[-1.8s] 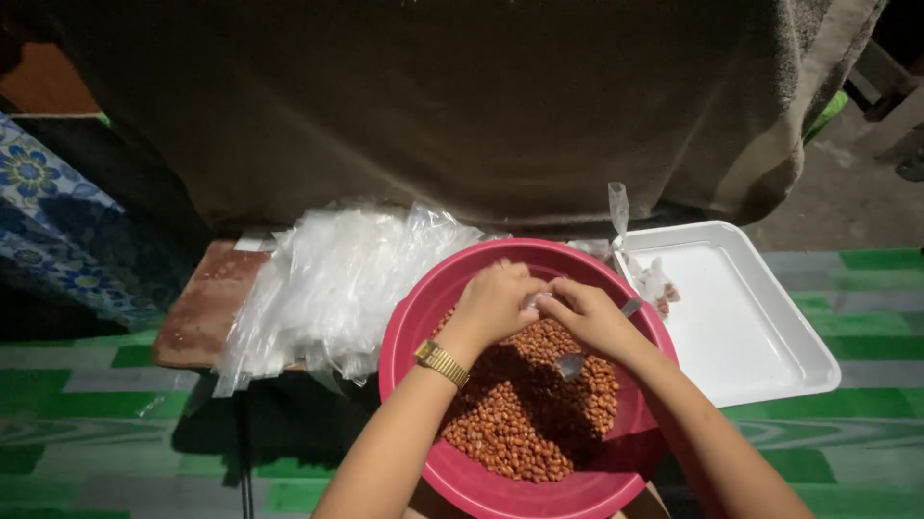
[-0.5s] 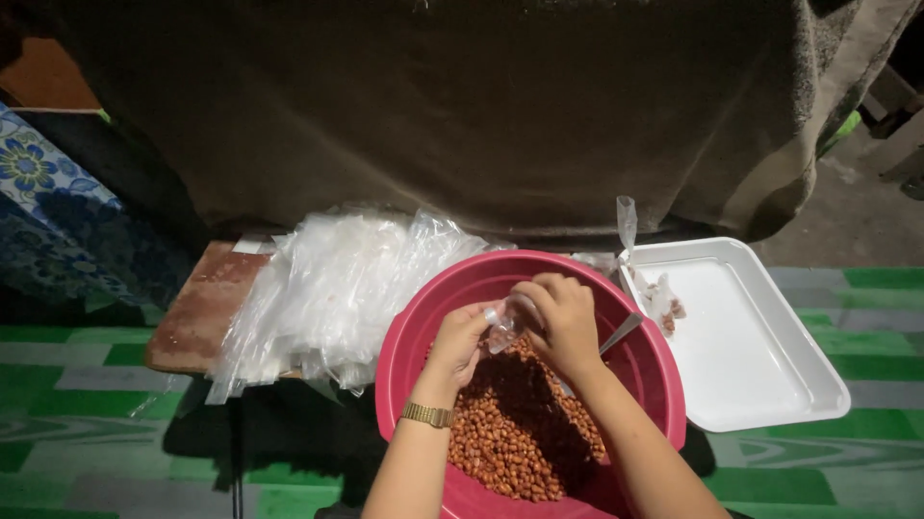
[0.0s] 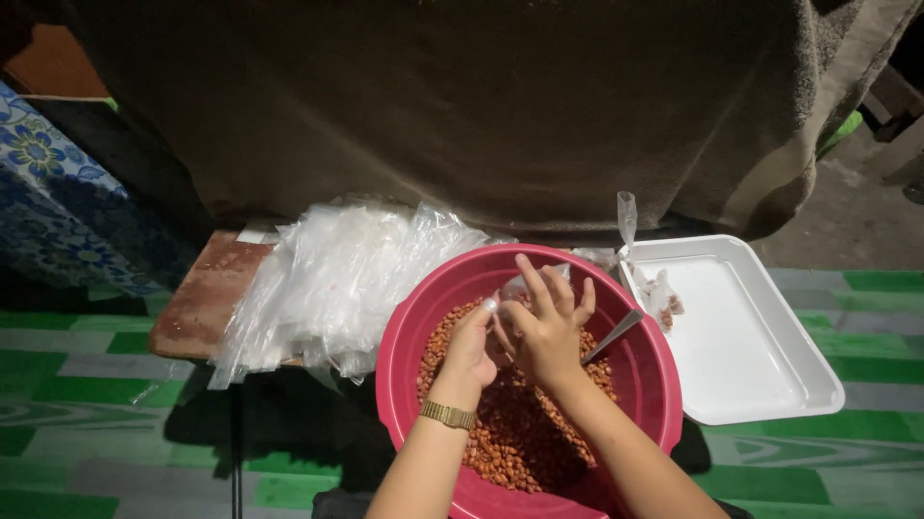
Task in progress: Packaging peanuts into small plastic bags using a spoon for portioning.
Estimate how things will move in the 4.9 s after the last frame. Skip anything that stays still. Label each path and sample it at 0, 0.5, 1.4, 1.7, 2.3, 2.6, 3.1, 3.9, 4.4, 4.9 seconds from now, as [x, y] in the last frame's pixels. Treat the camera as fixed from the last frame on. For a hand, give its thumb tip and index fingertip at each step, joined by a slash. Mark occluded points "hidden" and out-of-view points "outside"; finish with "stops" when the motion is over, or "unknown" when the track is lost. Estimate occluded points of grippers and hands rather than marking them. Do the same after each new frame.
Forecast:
metal spoon: [603, 343] [603, 343] [603, 343] [603, 343] [603, 343] [603, 343] [603, 343] [603, 343] [603, 343] [582, 341]
small clear plastic bag: [517, 293] [513, 296] [498, 305] [503, 304] [531, 291] [666, 236] [660, 281] stops
small clear plastic bag: hidden hidden hidden hidden hidden hidden [339, 185] [509, 305] [512, 333] [450, 334]
left hand: [499, 294]/[502, 303] [505, 314]/[503, 304] [516, 322]/[514, 316] [515, 333]/[506, 315] [537, 319]/[519, 316] [393, 233]/[374, 214] [364, 220]/[345, 200] [450, 304]/[421, 267] [509, 330]/[501, 328] [441, 299]/[443, 287]
right hand: [499, 310]/[508, 307] [507, 320]/[510, 311] [521, 313]/[517, 311] [518, 312]/[518, 308] [559, 283]/[554, 287] [711, 237]/[711, 239] [670, 271]/[680, 261] [545, 309]/[547, 277] [547, 329]/[561, 334] [583, 318]/[609, 328]

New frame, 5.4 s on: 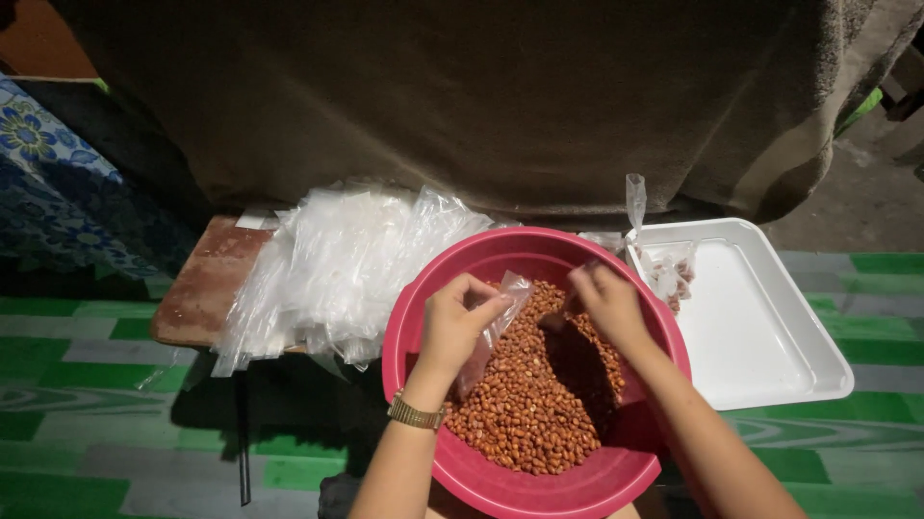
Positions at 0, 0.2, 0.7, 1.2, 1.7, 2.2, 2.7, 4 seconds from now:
metal spoon: [569, 303] [566, 305] [636, 250] [622, 264] [588, 258] [590, 328] [545, 365] [545, 365]
small clear plastic bag: [492, 329] [494, 329] [507, 319] [512, 315] [523, 320] [513, 318] [515, 333] [516, 315]
left hand: [512, 301]/[502, 291] [509, 299]/[501, 284] [513, 303]/[505, 286] [517, 306]/[511, 284] [526, 311]/[524, 284] [515, 297]/[502, 274] [523, 311]/[503, 269] [543, 338]/[526, 284]
right hand: [569, 277]/[571, 285] [566, 282]/[564, 293] [693, 217]/[678, 235] [664, 220]/[653, 238] [592, 221]/[582, 236] [600, 282]/[613, 279] [558, 284]/[538, 268] [532, 285]/[522, 278]

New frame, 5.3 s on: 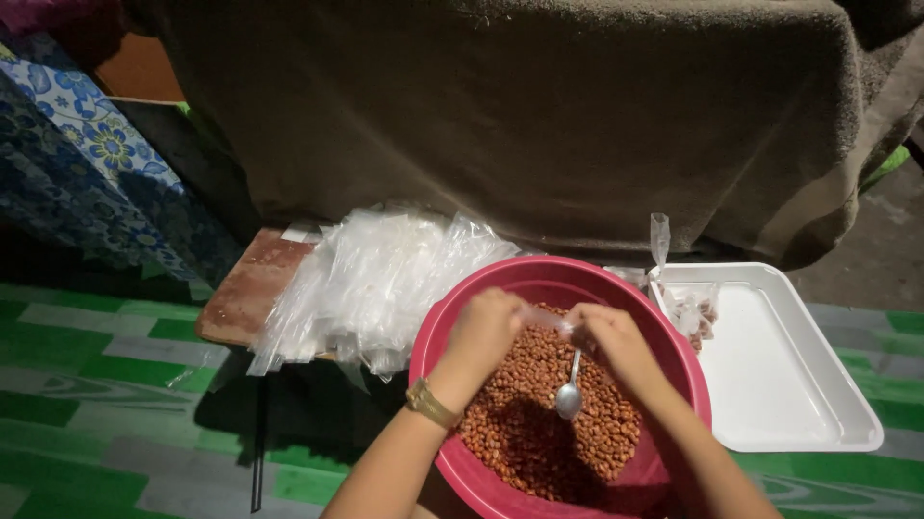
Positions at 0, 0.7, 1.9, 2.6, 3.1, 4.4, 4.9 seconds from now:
small clear plastic bag: [546, 319] [539, 340] [538, 327] [533, 325] [590, 306] [711, 345] [711, 345]
small clear plastic bag: hidden hidden hidden hidden hidden [482, 216] [525, 330]
left hand: [534, 321]/[533, 319] [544, 326]/[545, 315] [546, 334]/[548, 336] [537, 352]/[536, 347] [563, 313]/[555, 310] [502, 254]/[494, 240] [529, 313]/[527, 303]
right hand: [573, 328]/[558, 333] [555, 332]/[549, 320] [542, 335]/[544, 326] [545, 334]/[546, 333] [626, 294]/[626, 295] [601, 271]/[581, 295] [536, 317]/[533, 315]

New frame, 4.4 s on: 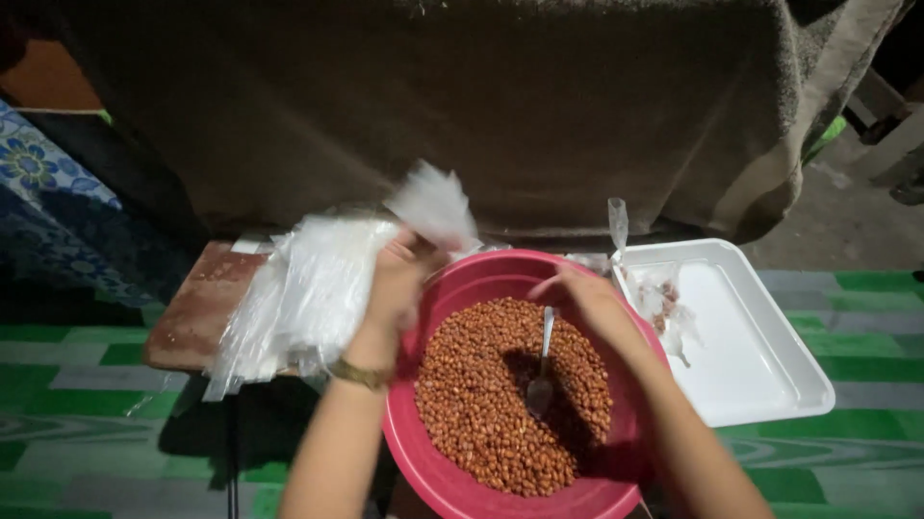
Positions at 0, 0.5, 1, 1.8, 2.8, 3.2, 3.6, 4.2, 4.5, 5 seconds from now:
metal spoon: [544, 360] [544, 360] [539, 354] [534, 316] [581, 263] [545, 351] [578, 302] [543, 267] [570, 280] [553, 340]
small clear plastic bag: [432, 212] [487, 327] [476, 294] [467, 295] [475, 309] [480, 302] [468, 303] [471, 299] [479, 303] [495, 317]
left hand: [456, 250]/[447, 236] [488, 310]/[486, 299] [463, 300]/[463, 293] [469, 305]/[458, 302] [487, 308]/[471, 308] [483, 308]/[471, 302] [470, 310]/[461, 303] [494, 309]/[473, 300] [494, 311]/[480, 286] [498, 324]/[500, 302]
right hand: [560, 259]/[543, 284] [498, 311]/[495, 310] [531, 316]/[550, 318] [556, 280]/[557, 271] [604, 234]/[614, 226] [547, 329]/[550, 323] [614, 280]/[621, 275] [580, 234]/[588, 221] [592, 246]/[597, 238] [560, 309]/[560, 307]

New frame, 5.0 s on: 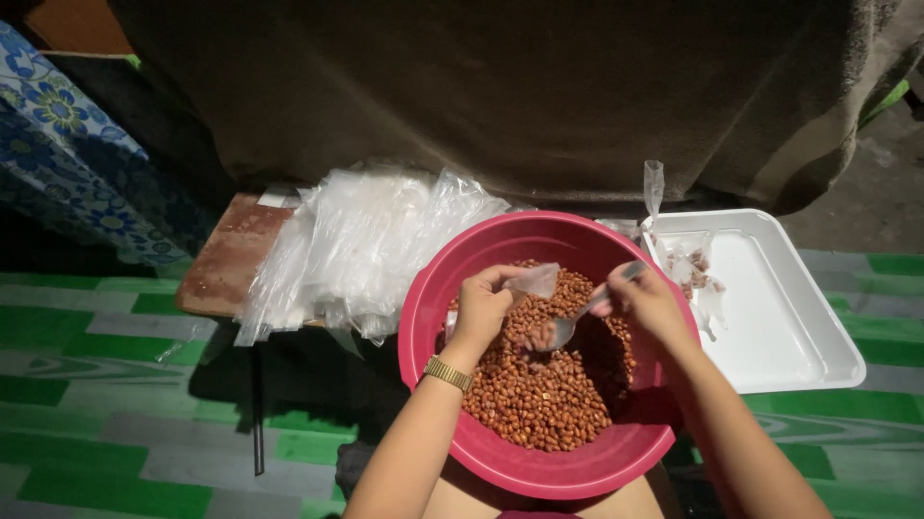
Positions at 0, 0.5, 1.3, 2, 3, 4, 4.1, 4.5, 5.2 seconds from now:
metal spoon: [585, 307] [633, 236] [576, 350] stops
small clear plastic bag: [524, 283] [525, 279] [521, 289] [548, 291] [538, 284] [534, 320] [529, 295] [524, 298] [539, 262]
left hand: [527, 290]/[530, 268] [526, 290]/[530, 270] [520, 297]/[528, 270] [558, 313]/[575, 288] [529, 298]/[538, 291] [550, 290]/[546, 287] [540, 287]/[538, 279] [523, 287]/[524, 278] [529, 288]/[532, 283]
right hand: [592, 278]/[591, 276] [668, 210]/[673, 204] [590, 310]/[605, 281] [561, 277]/[553, 259] [553, 303]/[539, 310] [544, 290]/[536, 296] [542, 275]/[535, 281] [540, 299]/[533, 274] [532, 293]/[543, 293]

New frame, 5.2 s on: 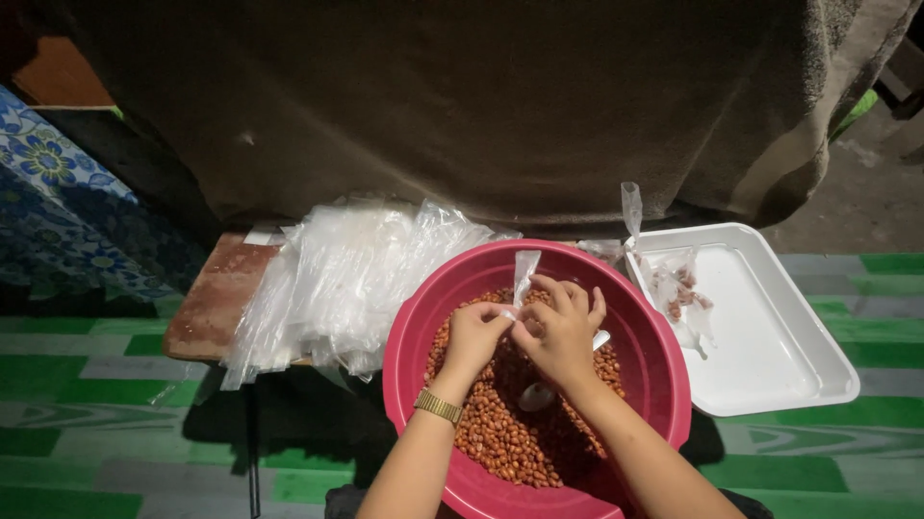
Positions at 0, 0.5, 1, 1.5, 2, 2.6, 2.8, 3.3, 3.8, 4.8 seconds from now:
small clear plastic bag: [521, 288] [525, 293] [525, 299] [509, 310] [514, 307] [523, 310] [526, 314] [717, 258] [731, 300] [731, 300]
small clear plastic bag: hidden hidden hidden hidden hidden hidden hidden hidden [429, 209] [497, 293]
left hand: [513, 316]/[515, 310] [509, 321]/[511, 314] [518, 327]/[517, 319] [516, 311]/[521, 308] [522, 317]/[520, 316] [525, 327]/[520, 315] [520, 331]/[519, 327] [392, 254]/[394, 253] [409, 234]/[405, 237] [475, 302]/[447, 265]
right hand: [515, 321]/[526, 320] [509, 326]/[520, 325] [519, 323]/[530, 320] [519, 317]/[520, 312] [520, 320]/[525, 314] [524, 313]/[527, 307] [535, 303]/[536, 302] [743, 251]/[754, 252] [618, 270]/[627, 256] [534, 307]/[535, 283]

